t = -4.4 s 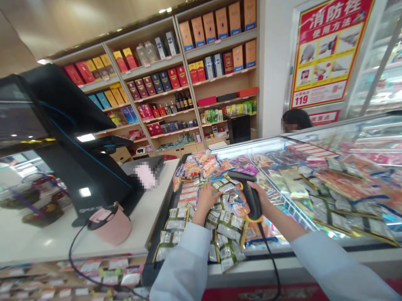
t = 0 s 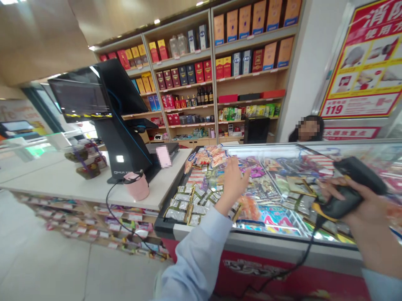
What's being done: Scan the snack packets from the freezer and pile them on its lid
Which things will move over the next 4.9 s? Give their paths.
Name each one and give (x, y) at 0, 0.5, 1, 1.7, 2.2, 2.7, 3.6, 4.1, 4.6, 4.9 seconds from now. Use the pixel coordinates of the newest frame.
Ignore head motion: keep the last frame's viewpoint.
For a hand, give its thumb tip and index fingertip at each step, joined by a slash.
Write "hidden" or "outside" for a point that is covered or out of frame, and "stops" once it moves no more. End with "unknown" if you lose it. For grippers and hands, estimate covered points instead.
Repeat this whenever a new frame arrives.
black and yellow barcode scanner: hidden (255, 175) (249, 181) (243, 185) (243, 187) (257, 180) (381, 218) (394, 215) (395, 217) outside
green and silver snack packet: hidden hidden (212, 181) (206, 174) (203, 173) (204, 170) (300, 200) (307, 197) (303, 200) (303, 200)
left hand: (249, 169)/(236, 157) (214, 173)/(212, 165) (219, 186)/(218, 187) (199, 165)/(198, 167) (196, 164)/(195, 167) (196, 166)/(196, 166) (304, 208)/(291, 197) (312, 205)/(297, 188) (303, 198)/(299, 191) (292, 190)/(294, 180)

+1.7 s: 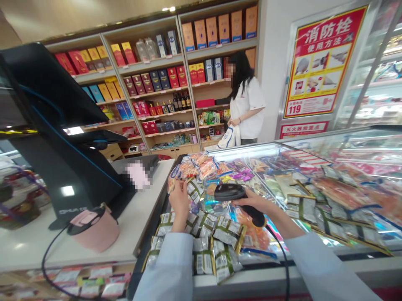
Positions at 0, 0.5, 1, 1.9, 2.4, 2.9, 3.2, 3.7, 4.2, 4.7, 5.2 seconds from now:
black and yellow barcode scanner: (242, 202) (243, 204) (259, 195) (392, 218) (398, 211) (399, 213) outside (313, 187) (233, 194) (233, 196) (232, 200)
green and silver snack packet: (194, 191) (191, 190) (192, 186) (300, 205) (305, 199) (302, 204) (302, 204) hidden hidden hidden hidden
green and silver snack packet: hidden hidden hidden hidden hidden hidden hidden hidden (186, 198) (187, 200) (188, 180)
left hand: (184, 183)/(184, 184) (180, 182)/(179, 184) (181, 183)/(181, 183) (309, 216)/(292, 204) (314, 210)/(294, 192) (304, 203)/(297, 195) (293, 196)/(291, 184) (223, 177)/(225, 170) (185, 199)/(181, 200) (182, 195)/(177, 197) (187, 185)/(179, 183)
right hand: (234, 203)/(235, 200) (236, 204)/(236, 202) (253, 181)/(247, 190) outside/(387, 204) outside/(391, 202) outside/(395, 203) outside (320, 177)/(311, 179) (231, 183)/(228, 188) (230, 185)/(226, 188) (226, 188)/(223, 194)

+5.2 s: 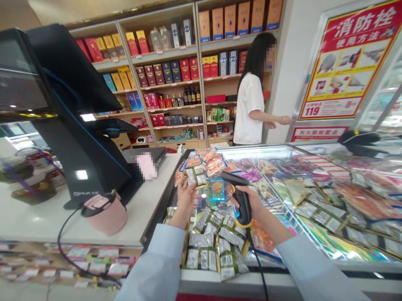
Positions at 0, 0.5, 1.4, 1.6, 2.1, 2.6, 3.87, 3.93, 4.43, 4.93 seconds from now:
black and yellow barcode scanner: (242, 201) (243, 201) (297, 185) (377, 201) outside outside (262, 188) (251, 189) (241, 195) (239, 196)
green and silver snack packet: (196, 176) (194, 174) (256, 166) (278, 164) (330, 199) (331, 201) hidden hidden hidden hidden
green and silver snack packet: hidden hidden hidden hidden hidden hidden hidden (175, 221) (184, 210) (200, 175)
right hand: (237, 188)/(233, 193) (237, 188)/(234, 195) (302, 171)/(289, 173) (391, 187)/(368, 186) outside outside (264, 176)/(257, 179) (252, 178)/(246, 181) (238, 184)/(234, 188) (234, 184)/(231, 190)

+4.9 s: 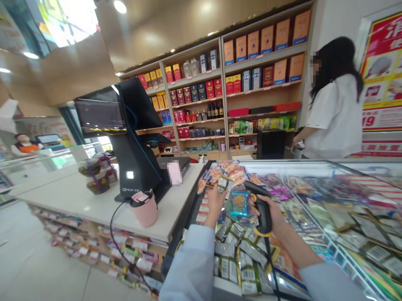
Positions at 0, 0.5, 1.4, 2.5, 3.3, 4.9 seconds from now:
black and yellow barcode scanner: (263, 209) (261, 211) (259, 215) outside outside outside
green and silver snack packet: (222, 184) (225, 183) (219, 179) (370, 213) (394, 235) hidden
left hand: (226, 191)/(220, 184) (227, 192)/(218, 182) (223, 189)/(215, 178) (358, 217)/(331, 193) (386, 239)/(361, 214) (292, 206)/(289, 196)
right hand: (256, 196)/(254, 202) (257, 198)/(254, 204) (250, 201)/(248, 209) outside outside outside

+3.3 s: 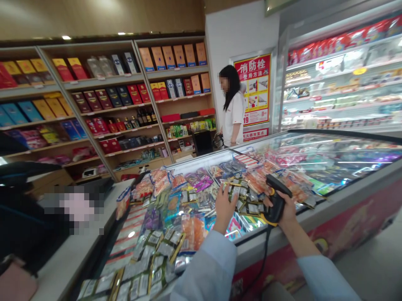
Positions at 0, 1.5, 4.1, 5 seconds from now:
black and yellow barcode scanner: (276, 202) (254, 204) (213, 202) (262, 211)
green and silver snack packet: hidden hidden (148, 197) (232, 211)
left hand: (235, 194)/(229, 184) (189, 197)/(190, 189) (158, 197)/(140, 190) (227, 211)/(219, 200)
right hand: (277, 192)/(272, 192) (256, 195)/(251, 195) (212, 189)/(209, 193) (264, 201)/(260, 202)

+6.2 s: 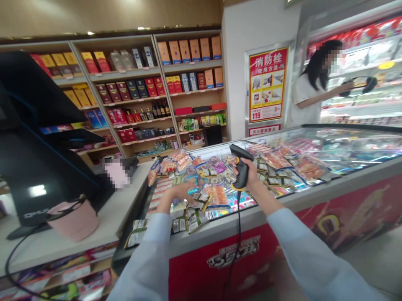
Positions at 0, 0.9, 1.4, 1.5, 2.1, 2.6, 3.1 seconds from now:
black and yellow barcode scanner: (242, 169) (201, 182) (203, 181) (202, 181) (247, 161) (293, 177) (294, 178)
green and silver snack packet: (197, 201) (165, 168) (166, 167) (165, 167) (178, 149) (253, 174) (255, 179)
left hand: (195, 203)/(199, 189) (169, 173)/(160, 163) (169, 174)/(159, 164) (170, 174)/(160, 164) (183, 157)/(173, 147) (253, 179)/(247, 168) (256, 183)/(244, 173)
right hand: (242, 159)/(238, 162) (195, 174)/(195, 179) (197, 173)/(195, 180) (197, 173)/(195, 180) (249, 152)/(243, 155) (297, 169)/(291, 168) (298, 170)/(293, 171)

